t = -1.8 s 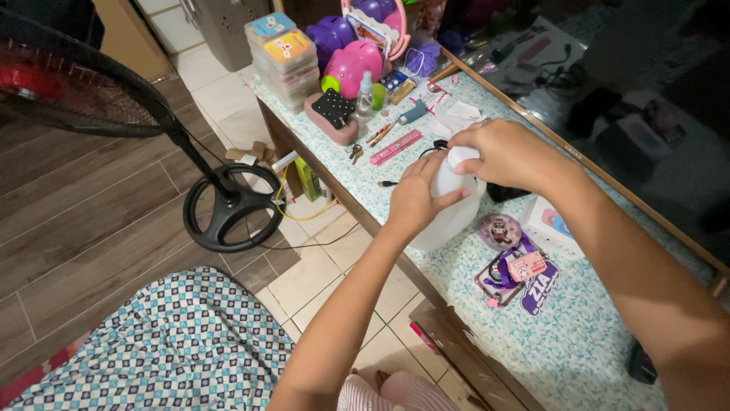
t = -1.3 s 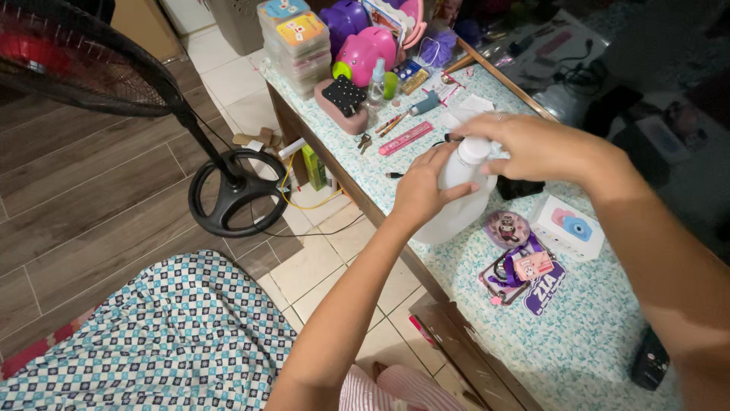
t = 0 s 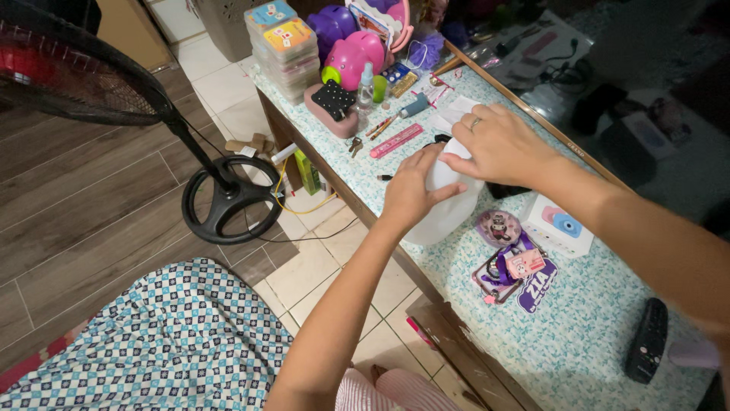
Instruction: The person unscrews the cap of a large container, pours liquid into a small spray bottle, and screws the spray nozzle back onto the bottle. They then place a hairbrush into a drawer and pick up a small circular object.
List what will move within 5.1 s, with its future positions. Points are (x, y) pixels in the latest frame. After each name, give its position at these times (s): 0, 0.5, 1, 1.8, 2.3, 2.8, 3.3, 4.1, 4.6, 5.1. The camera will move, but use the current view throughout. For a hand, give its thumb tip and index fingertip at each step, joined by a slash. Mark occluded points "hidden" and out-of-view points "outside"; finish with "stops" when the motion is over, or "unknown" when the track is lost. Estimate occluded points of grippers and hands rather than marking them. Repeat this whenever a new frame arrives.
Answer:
large translucent plastic jug: (445, 203) (444, 209) (442, 210) (419, 215) (308, 299) (11, 407) outside outside outside outside
white jug cap: (459, 150) hidden hidden (446, 166) (251, 248) outside outside outside outside outside
left hand: (464, 192)/(442, 146) (461, 197)/(437, 156) (459, 194)/(434, 153) (370, 204)/(369, 194) (224, 282)/(238, 269) (17, 351)/(54, 325) outside outside outside outside
right hand: (448, 162)/(463, 135) (433, 168)/(447, 155) (436, 151)/(457, 156) (441, 195)/(452, 201) (331, 241)/(344, 258) (128, 311)/(151, 322) outside/(10, 272) outside outside (44, 40)/(59, 44)

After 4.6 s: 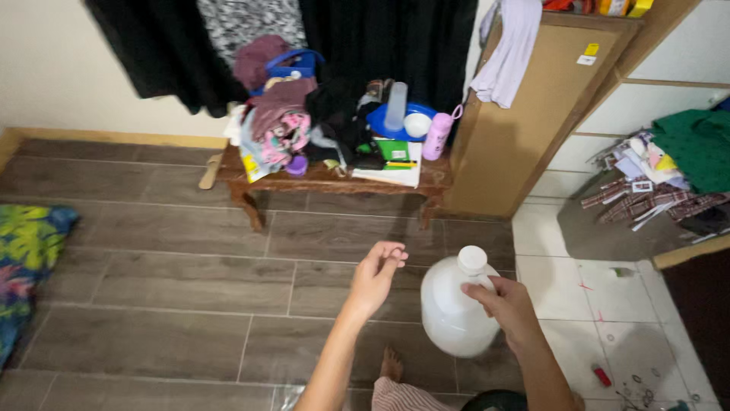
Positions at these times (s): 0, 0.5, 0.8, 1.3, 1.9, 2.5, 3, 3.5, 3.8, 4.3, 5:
large translucent plastic jug: (460, 306) (463, 206) (459, 178) (446, 135) (440, 143) (451, 142) stops
white jug cap: (472, 259) (469, 165) (468, 144) (459, 99) (457, 113) (466, 110) stops
pink water bottle with loop strap: (437, 136) (437, 136) (437, 136) (434, 134) (437, 128) (442, 120) stops
black paddle hairbrush with yellow handle: (379, 162) (379, 162) (379, 162) (379, 162) (379, 162) (379, 162) (379, 162) (387, 174) (385, 174) (362, 160) (287, 192)
left hand: (397, 251)/(402, 247) (420, 164)/(415, 162) (432, 148)/(419, 130) (432, 148)/(435, 124) (431, 147)/(437, 121) (424, 147)/(422, 127) (398, 162)/(391, 153) (369, 187)/(362, 183) (373, 189)/(367, 188) (381, 176)/(382, 187) (298, 190)/(308, 199)
right hand: (468, 286)/(475, 295) (469, 212)/(472, 213) (461, 200)/(465, 203) (449, 161)/(451, 160) (449, 172)/(449, 174) (446, 176)/(461, 166) (423, 157)/(421, 147) (407, 184)/(403, 174) (405, 191)/(407, 185) (384, 192)/(383, 178) (331, 205)/(337, 223)

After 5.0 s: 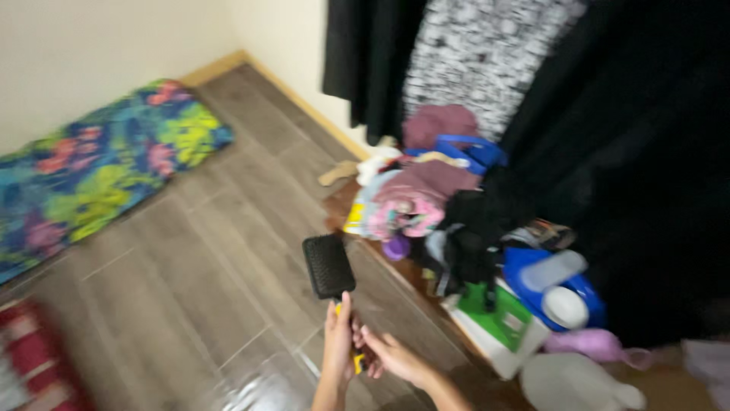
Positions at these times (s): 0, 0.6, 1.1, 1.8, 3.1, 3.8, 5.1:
black paddle hairbrush with yellow handle: (334, 285) (69, 381) outside outside hidden hidden hidden
left hand: (344, 296)/(349, 308) (138, 377)/(157, 361) outside outside unknown
right hand: (367, 332)/(360, 351) (155, 409)/(145, 391) outside outside unknown

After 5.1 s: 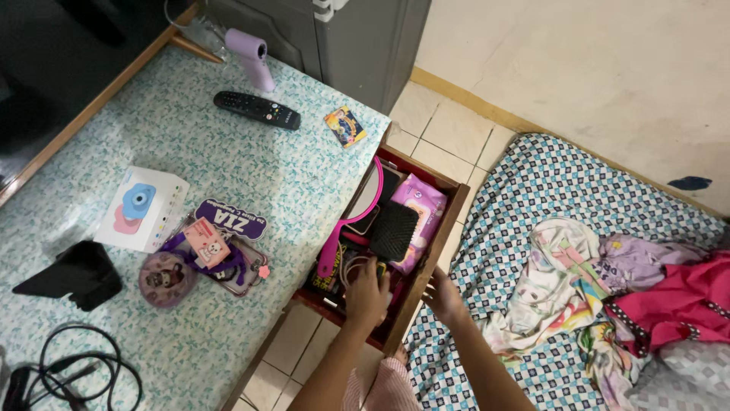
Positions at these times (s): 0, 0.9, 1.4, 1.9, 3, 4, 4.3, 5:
black paddle hairbrush with yellow handle: (390, 242) (377, 207) hidden hidden hidden hidden hidden hidden
wooden desk drawer: (388, 249) (389, 232) (362, 223) (368, 245) hidden hidden hidden hidden
left hand: (388, 274)/(374, 259) (376, 238)/(362, 231) (347, 259)/(341, 254) (387, 288)/(379, 273) unknown
right hand: (433, 265)/(419, 262) (406, 245)/(398, 235) (360, 230)/(351, 225) (388, 271)/(385, 256) unknown

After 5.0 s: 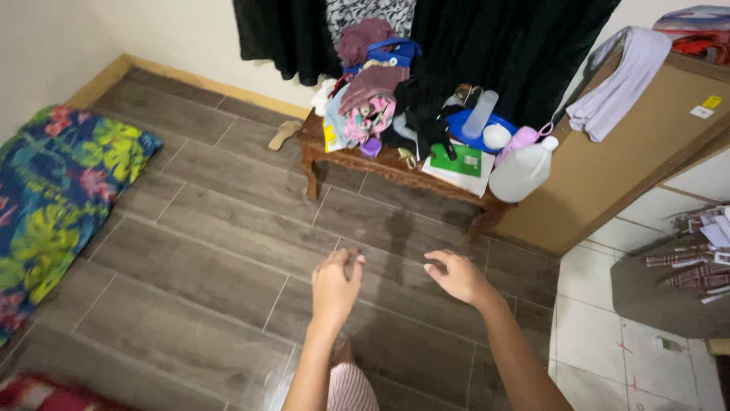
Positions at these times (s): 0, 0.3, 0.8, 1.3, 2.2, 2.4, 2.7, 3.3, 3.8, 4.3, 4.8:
round purple cartoon pouch: (371, 147) (371, 147) (371, 147) (384, 150) (366, 174) (365, 176) (374, 171) (373, 179) (382, 170) (379, 169) (341, 155)
black fabric bag with straps: (424, 112) (424, 112) (424, 112) (424, 112) (436, 126) (442, 127) (441, 125) (437, 145) (446, 128) (437, 140) (437, 140)
left hand: (360, 259)/(353, 254) (371, 199)/(365, 196) (360, 169)/(356, 164) (368, 169)/(362, 167) (359, 180)/(355, 183) (357, 182)/(355, 185) (367, 177)/(363, 179) (368, 189)/(365, 189) (377, 176)/(374, 178) (374, 173)/(370, 173) (334, 163)/(325, 160)
right hand: (427, 267)/(426, 257) (408, 213)/(408, 207) (382, 195)/(379, 189) (385, 179)/(384, 167) (397, 172)/(394, 166) (417, 157)/(416, 153) (416, 155)/(415, 149) (400, 169)/(399, 164) (428, 155)/(422, 150) (408, 170)/(401, 160) (345, 151)/(340, 151)

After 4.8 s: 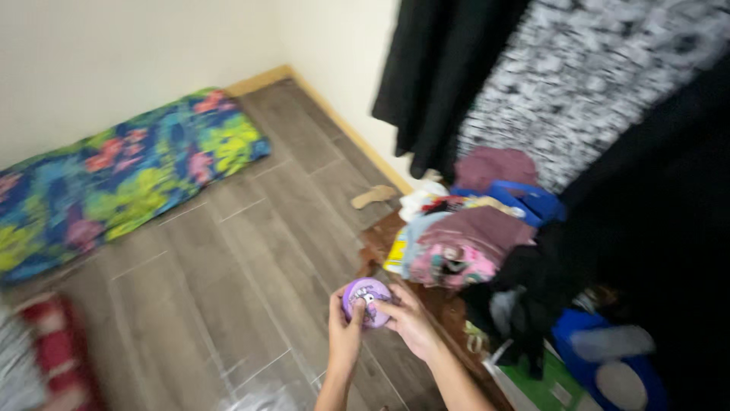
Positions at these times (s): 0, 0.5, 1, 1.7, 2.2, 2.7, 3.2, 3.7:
round purple cartoon pouch: (368, 303) outside outside hidden hidden hidden hidden hidden
left hand: (360, 300)/(355, 289) outside outside unknown
right hand: (376, 301)/(375, 291) (177, 404)/(176, 382) outside unknown

